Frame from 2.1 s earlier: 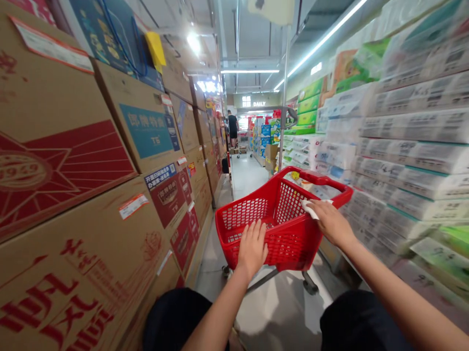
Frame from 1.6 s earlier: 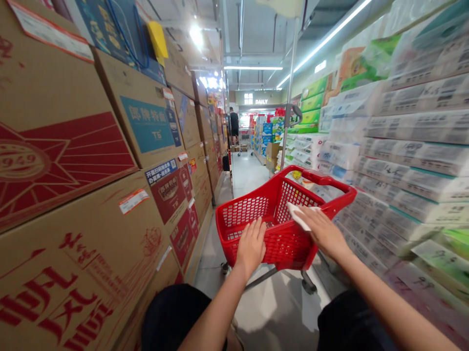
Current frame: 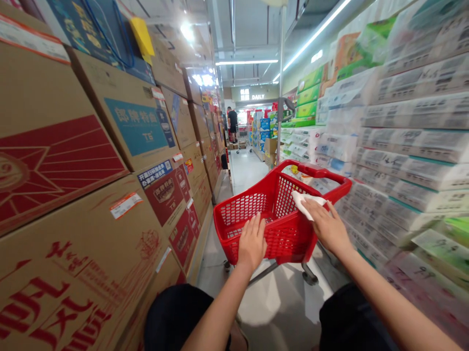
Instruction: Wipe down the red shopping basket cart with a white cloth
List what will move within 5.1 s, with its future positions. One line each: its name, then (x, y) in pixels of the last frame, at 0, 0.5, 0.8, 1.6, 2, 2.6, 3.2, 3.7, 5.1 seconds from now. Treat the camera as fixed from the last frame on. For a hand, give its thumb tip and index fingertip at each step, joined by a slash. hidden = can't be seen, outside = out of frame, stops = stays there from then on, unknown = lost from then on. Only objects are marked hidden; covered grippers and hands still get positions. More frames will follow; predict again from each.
red shopping basket cart: (278, 214) (279, 212) (281, 208) (294, 204) (294, 206) (300, 204) (303, 205) (301, 208) (287, 206)
white cloth: (306, 204) (296, 207) (294, 209) (292, 232) (302, 232) (307, 237) (318, 239) (339, 245) (330, 222)
left hand: (264, 239)/(264, 220) (254, 240)/(256, 220) (255, 243)/(253, 222) (285, 250)/(281, 224) (267, 236)/(265, 218) (292, 252)/(288, 229) (309, 263)/(306, 233) (286, 239)/(301, 218) (314, 234)/(318, 212)
right hand: (315, 220)/(303, 201) (307, 220)/(293, 205) (297, 221)/(287, 206) (297, 247)/(282, 229) (314, 253)/(301, 233) (306, 257)/(299, 236) (316, 260)/(314, 240) (342, 264)/(336, 241) (329, 241)/(323, 217)

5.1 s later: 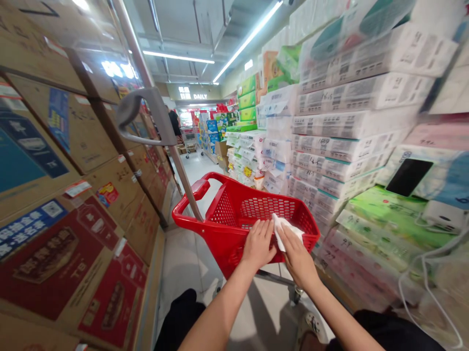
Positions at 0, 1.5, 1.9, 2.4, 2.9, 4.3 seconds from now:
red shopping basket cart: (246, 222) (255, 242) stops
white cloth: (286, 231) (326, 249) (301, 248) (310, 247) (333, 245) (303, 247)
left hand: (275, 246)/(274, 222) (284, 262)/(284, 232) (282, 260)/(294, 234) (288, 258)/(295, 233) (290, 260)/(296, 234) (265, 261)/(263, 234)
right hand: (288, 249)/(280, 229) (336, 276)/(328, 253) (305, 273)/(295, 251) (318, 271)/(308, 246) (345, 269)/(337, 244) (316, 269)/(304, 247)

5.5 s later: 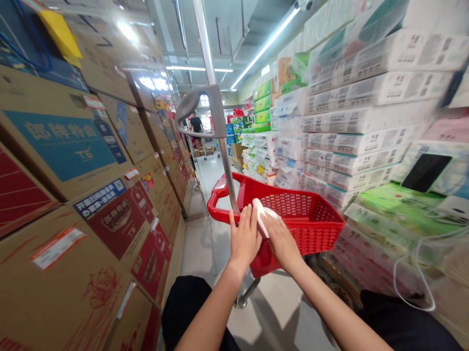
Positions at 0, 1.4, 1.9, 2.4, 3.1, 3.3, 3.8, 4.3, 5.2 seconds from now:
red shopping basket cart: (276, 220) (267, 216) (266, 215) (261, 216) (262, 208) (265, 209) (266, 211) (262, 213) (257, 208)
white cloth: (263, 215) (316, 220) (286, 219) (317, 227) (285, 241) (290, 243) (305, 250) (307, 235) (298, 226)
left hand: (258, 230)/(258, 207) (275, 238)/(278, 218) (275, 240)/(277, 218) (265, 240)/(270, 220) (271, 239)/(272, 224) (271, 235)/(269, 222) (293, 254)/(285, 230) (276, 255)/(277, 234) (277, 253)/(278, 242)
right hand: (273, 235)/(262, 215) (329, 237)/(318, 218) (292, 239)/(282, 220) (327, 238)/(318, 225) (301, 266)/(285, 250) (312, 264)/(295, 246) (301, 263)/(288, 242) (323, 257)/(310, 238) (314, 243)/(305, 224)

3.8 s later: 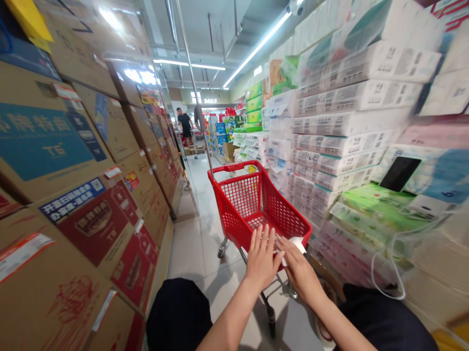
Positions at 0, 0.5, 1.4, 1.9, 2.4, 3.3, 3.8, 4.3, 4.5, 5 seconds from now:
red shopping basket cart: (256, 211) (252, 214) (247, 208) (240, 212) (242, 211) (246, 217) stops
white cloth: (293, 249) (295, 234) (287, 225) hidden hidden (271, 250) (325, 268) (419, 299) (383, 283) (442, 213)
left hand: (281, 253)/(274, 230) (265, 255)/(266, 234) (266, 253)/(267, 242) (263, 260)/(262, 247) (261, 262)/(261, 254) (246, 259)/(245, 264) (246, 259)/(246, 263) (244, 260)/(244, 264) (245, 260)/(245, 264) (248, 261)/(248, 266)
right hand: (289, 261)/(277, 242) (309, 255)/(297, 237) (302, 241)/(293, 224) unknown

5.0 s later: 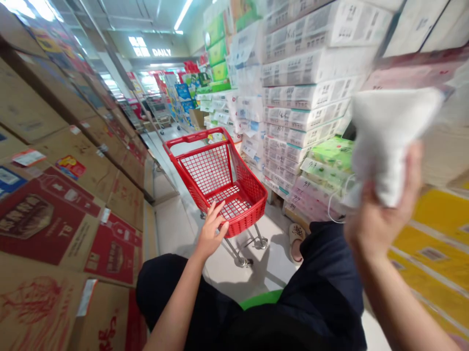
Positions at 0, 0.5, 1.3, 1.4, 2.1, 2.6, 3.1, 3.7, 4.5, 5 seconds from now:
red shopping basket cart: (221, 183) (220, 181) (219, 181) (218, 180) (217, 183) (223, 184) (233, 187) (239, 184) stops
white cloth: (388, 141) (213, 218) (221, 220) (221, 220) (250, 202) (232, 217) (238, 192) (233, 206) (236, 189) (239, 186)
left hand: (226, 222)/(227, 227) (217, 226)/(221, 223) (216, 222)/(217, 228) (214, 222)/(215, 228) (220, 222)/(220, 227) (198, 214)/(199, 222) (232, 219)/(225, 200) (235, 219)/(224, 194) (222, 213)/(228, 202) (227, 211)/(226, 193)
right hand: (367, 182)/(416, 147) (235, 228)/(220, 218) (222, 237)/(216, 216) (220, 233)/(215, 216) (260, 208)/(247, 202) (248, 229)/(231, 220) (254, 197)/(240, 190) (243, 220)/(227, 211) (250, 199)/(236, 191) (246, 198)/(233, 189)

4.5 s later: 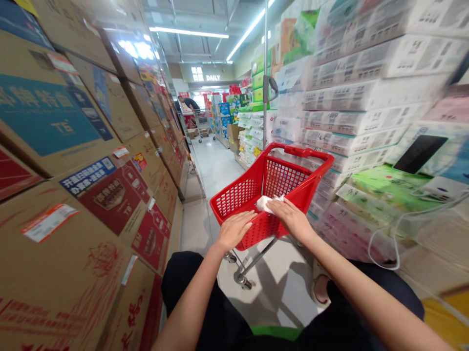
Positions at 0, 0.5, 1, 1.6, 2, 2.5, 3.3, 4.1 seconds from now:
red shopping basket cart: (270, 197) (271, 196) (274, 198) (277, 199) (278, 199) (281, 202) (284, 203) (285, 204)
white cloth: (267, 204) (270, 201) (293, 192) (285, 199) (294, 198) (304, 196) (294, 204) (303, 199)
left hand: (251, 224)/(257, 215) (255, 223)/(256, 206) (254, 228)/(261, 209) (257, 231)/(262, 212) (264, 232)/(266, 213) (270, 236)/(271, 215) (272, 240)/(276, 217) (274, 236)/(270, 212)
right hand: (280, 216)/(266, 206) (275, 214)/(264, 203) (302, 206)/(290, 193) (299, 215)/(285, 202) (301, 213)/(289, 200) (310, 210)/(299, 197) (309, 219)/(295, 204) (315, 213)/(302, 198)

